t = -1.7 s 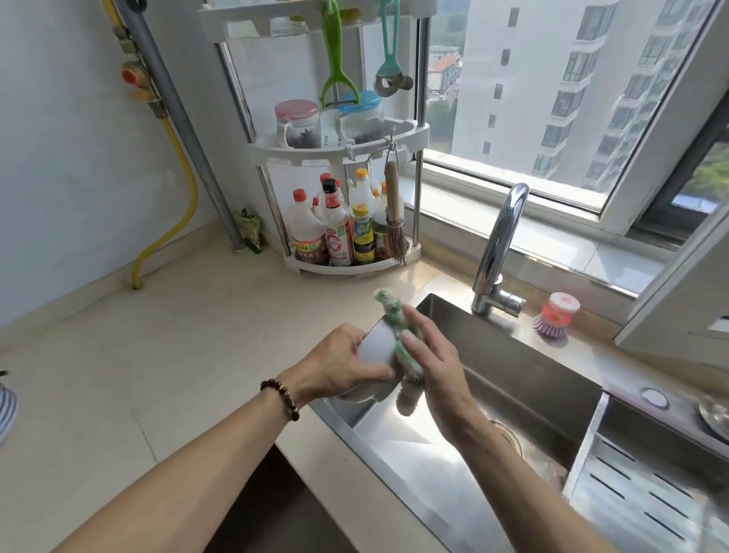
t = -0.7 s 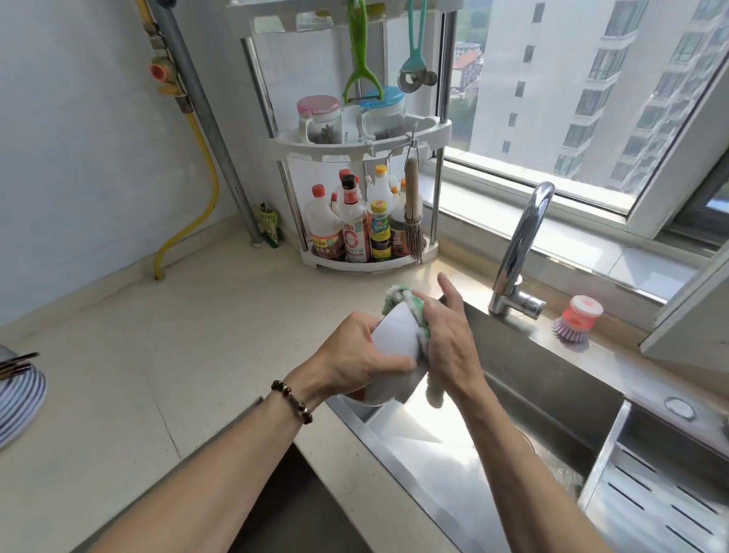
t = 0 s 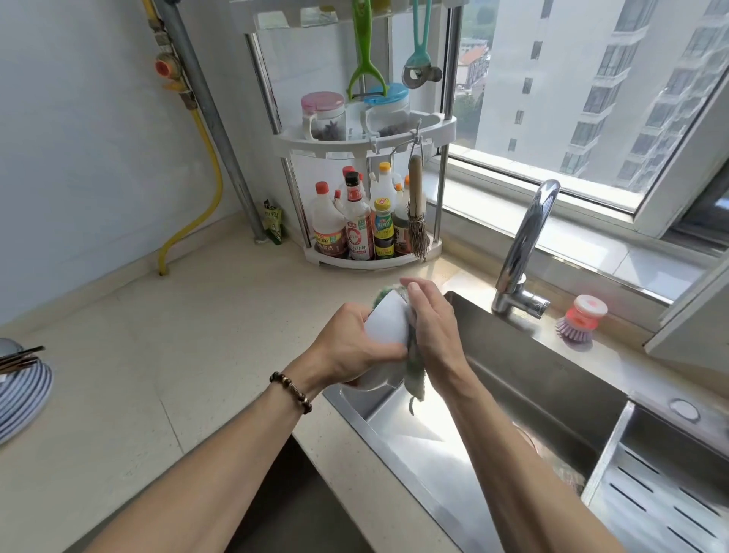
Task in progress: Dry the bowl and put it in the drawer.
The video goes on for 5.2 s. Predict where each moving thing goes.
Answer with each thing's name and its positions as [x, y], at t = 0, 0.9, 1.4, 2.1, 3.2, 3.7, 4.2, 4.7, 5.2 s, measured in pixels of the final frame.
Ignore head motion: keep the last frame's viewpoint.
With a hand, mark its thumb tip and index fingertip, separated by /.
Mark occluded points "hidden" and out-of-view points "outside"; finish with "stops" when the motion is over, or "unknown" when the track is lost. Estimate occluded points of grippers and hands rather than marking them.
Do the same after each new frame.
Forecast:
white bowl with red flowers: [385, 339] [398, 334] [408, 335] [391, 325] [398, 325] [402, 316] [413, 323] [408, 317] [396, 313]
green and white striped cloth: [412, 348] [436, 340] [462, 358] [412, 344] [422, 324] [444, 332] [472, 337] [447, 336] [419, 325]
left hand: [405, 353]/[398, 348] [414, 358]/[407, 349] [413, 363]/[414, 338] [419, 346]/[410, 332] [421, 348]/[409, 337] [424, 338]/[411, 323] [425, 360]/[424, 317] [424, 351]/[417, 319] [422, 348]/[412, 322]
right hand: [406, 284]/[395, 280] [407, 275]/[395, 288] [432, 287]/[405, 321] [404, 287]/[395, 270] [415, 273]/[406, 272] [420, 256]/[410, 262] [440, 291]/[437, 302] [429, 252]/[410, 269] [417, 261]/[401, 254]

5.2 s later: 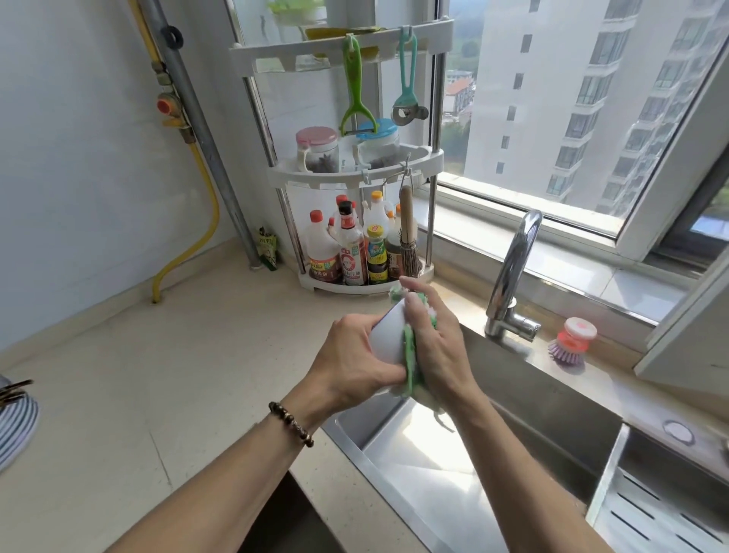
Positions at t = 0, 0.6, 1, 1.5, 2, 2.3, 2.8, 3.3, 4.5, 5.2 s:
white bowl with red flowers: [390, 342] [394, 348] [401, 338] [408, 340] [359, 327] [331, 333] [285, 372] outside outside outside
green and white striped cloth: [412, 353] [435, 349] [421, 344] [445, 358] [394, 364] [368, 367] [341, 380] [159, 502] outside outside
left hand: [416, 377]/[405, 351] [421, 370]/[413, 347] [413, 372]/[409, 357] [416, 375]/[410, 356] [390, 323]/[373, 318] [359, 308]/[339, 314] [337, 371]/[321, 362] [47, 522]/[74, 484] outside outside
right hand: [409, 291]/[394, 284] [404, 275]/[404, 301] [417, 289]/[405, 286] [420, 284]/[394, 293] [404, 292]/[386, 321] [381, 318]/[372, 302] [326, 314]/[310, 307] [131, 416]/[109, 423] outside outside

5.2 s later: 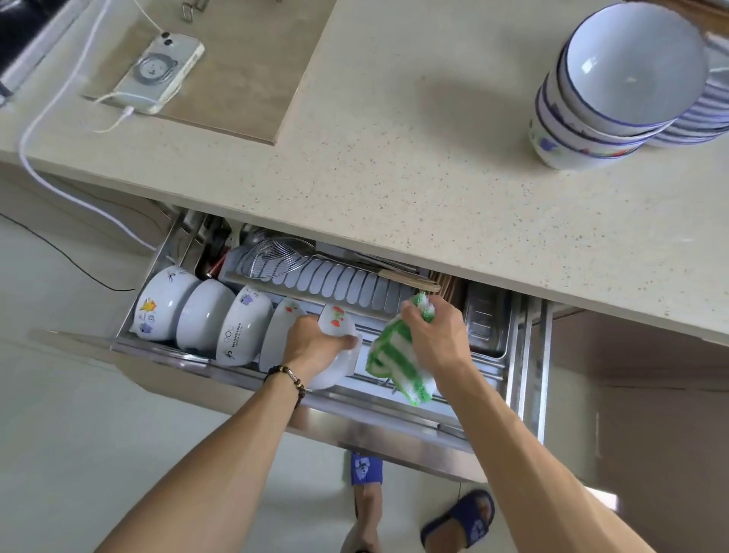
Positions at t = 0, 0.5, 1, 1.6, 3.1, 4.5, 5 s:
white bowl with red flowers: [335, 345] [332, 343] hidden hidden [459, 283] hidden hidden
green and white striped cloth: [400, 353] [391, 359] [439, 332] [660, 187] outside outside outside
white bowl with blue rim: [633, 68] [633, 68] [633, 68] [633, 68] [717, 106] outside outside
left hand: [357, 340]/[340, 338] [342, 344]/[327, 340] [379, 310]/[358, 279] [617, 95]/[554, 58] [672, 135]/[642, 59] outside outside
right hand: [408, 301]/[410, 312] [385, 307]/[401, 315] [435, 262]/[444, 287] [712, 74]/[700, 109] outside outside outside

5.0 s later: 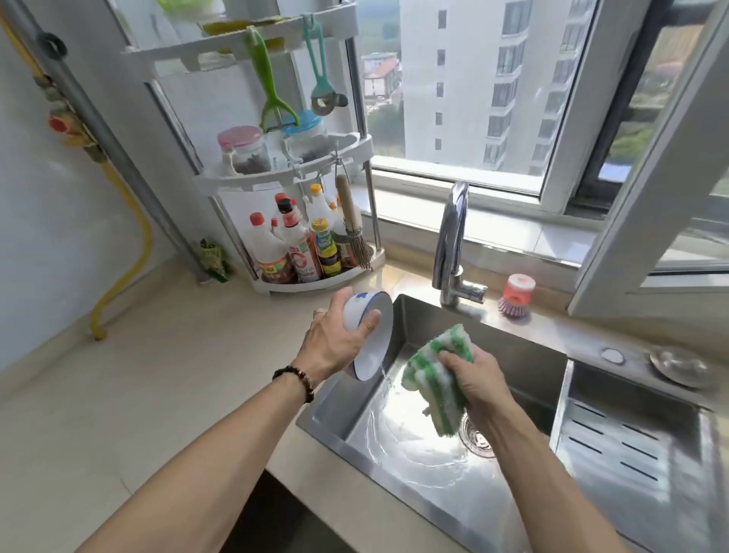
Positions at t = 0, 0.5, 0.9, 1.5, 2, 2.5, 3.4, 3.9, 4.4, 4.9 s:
green and white striped cloth: [436, 376] [420, 352] [378, 363] [367, 354] [367, 365] [387, 346] [378, 334] [370, 346] [383, 340] [375, 329]
white bowl with blue rim: [369, 334] [373, 342] [383, 355] [373, 345] [372, 355] [377, 343] [369, 324] [374, 333] [372, 340] [370, 320]
left hand: [376, 309]/[349, 286] [384, 308]/[366, 297] [370, 302]/[376, 314] [348, 301]/[355, 310] [353, 304]/[364, 322] [356, 295]/[366, 319] [350, 305]/[355, 302] [357, 309]/[363, 309] [359, 309]/[364, 319] [347, 298]/[355, 300]
right hand: [442, 360]/[435, 354] [420, 339]/[420, 326] [379, 424]/[357, 355] [341, 427]/[337, 394] [371, 432]/[342, 372] [379, 411]/[351, 360] [393, 370]/[345, 331] [399, 388]/[342, 337] [396, 391]/[366, 360] [397, 360]/[351, 328]

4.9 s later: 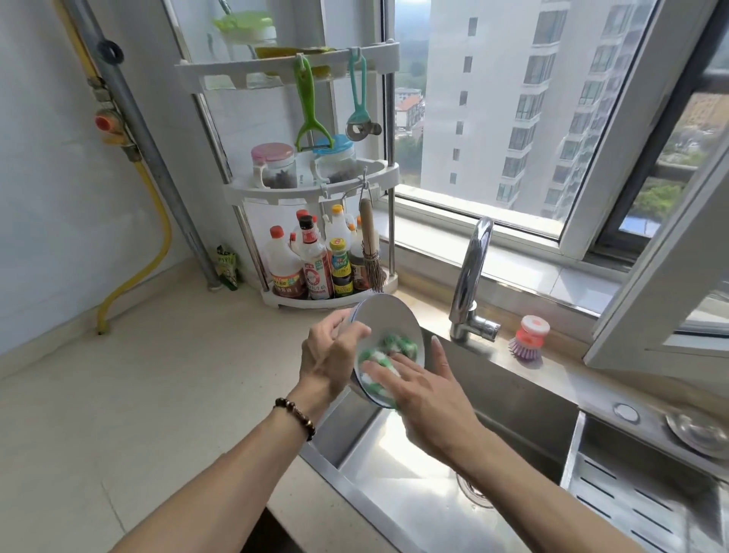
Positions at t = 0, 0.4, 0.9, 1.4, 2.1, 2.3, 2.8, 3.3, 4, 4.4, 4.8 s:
green and white striped cloth: [387, 356] [390, 356] [377, 362] [377, 366] [373, 370] [376, 379] [385, 361] [375, 366] [382, 351] [379, 345] [382, 354]
white bowl with blue rim: [385, 347] [387, 350] [382, 350] [367, 347] [374, 355] [370, 375] [377, 354] [379, 353] [367, 347] [365, 349] [372, 368]
left hand: [364, 322]/[371, 324] [368, 328]/[368, 343] [366, 325]/[355, 346] [348, 341]/[346, 330] [356, 339]/[357, 345] [363, 344]/[367, 345] [357, 334]/[361, 339] [356, 334]/[359, 343] [356, 324]/[363, 329] [343, 332]/[351, 320] [360, 343]/[366, 355]
right hand: [407, 392]/[363, 353] [400, 415]/[363, 350] [356, 430]/[345, 354] [376, 408]/[354, 381] [341, 441]/[340, 360] [388, 422]/[360, 386] [399, 405]/[360, 359] [349, 439]/[348, 354] [399, 385]/[368, 374] [361, 431]/[362, 367] [351, 389]/[355, 346]

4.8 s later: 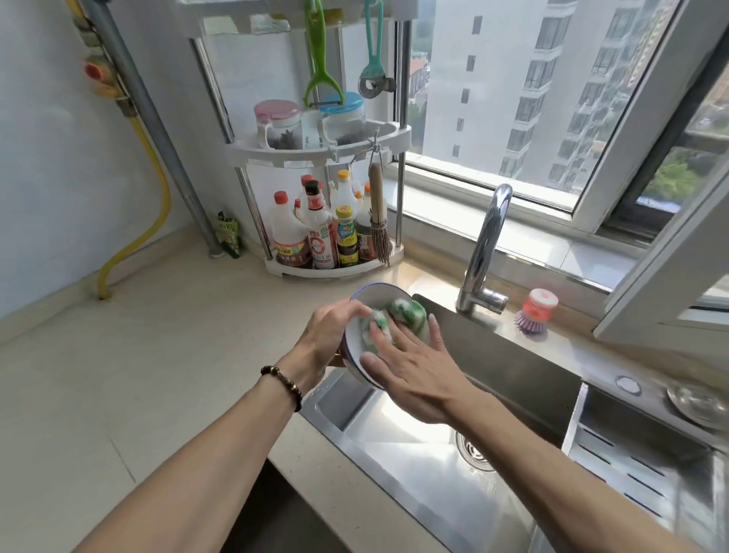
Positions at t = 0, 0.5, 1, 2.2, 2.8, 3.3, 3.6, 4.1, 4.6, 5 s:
green and white striped cloth: [394, 320] [391, 330] [417, 348] [394, 325] [404, 319] [419, 355] [421, 366] [406, 300] [421, 339] [427, 342]
white bowl with blue rim: [384, 334] [390, 337] [401, 331] [381, 351] [385, 351] [392, 342] [396, 342] [385, 347] [397, 337] [397, 336]
left hand: [372, 309]/[377, 322] [374, 301]/[383, 316] [386, 296]/[390, 309] [401, 354]/[398, 356] [406, 359]/[402, 354] [405, 362]/[396, 350] [409, 370]/[398, 352] [403, 367]/[393, 349] [412, 360]/[404, 343] [411, 361]/[408, 342]
right hand: [365, 353]/[366, 313] [362, 362]/[354, 325] [426, 366]/[406, 364] [386, 317]/[381, 298] [398, 309]/[384, 301] [425, 291]/[401, 299] [429, 292]/[396, 312] [397, 289]/[385, 295] [428, 282]/[404, 301] [428, 273]/[403, 291]

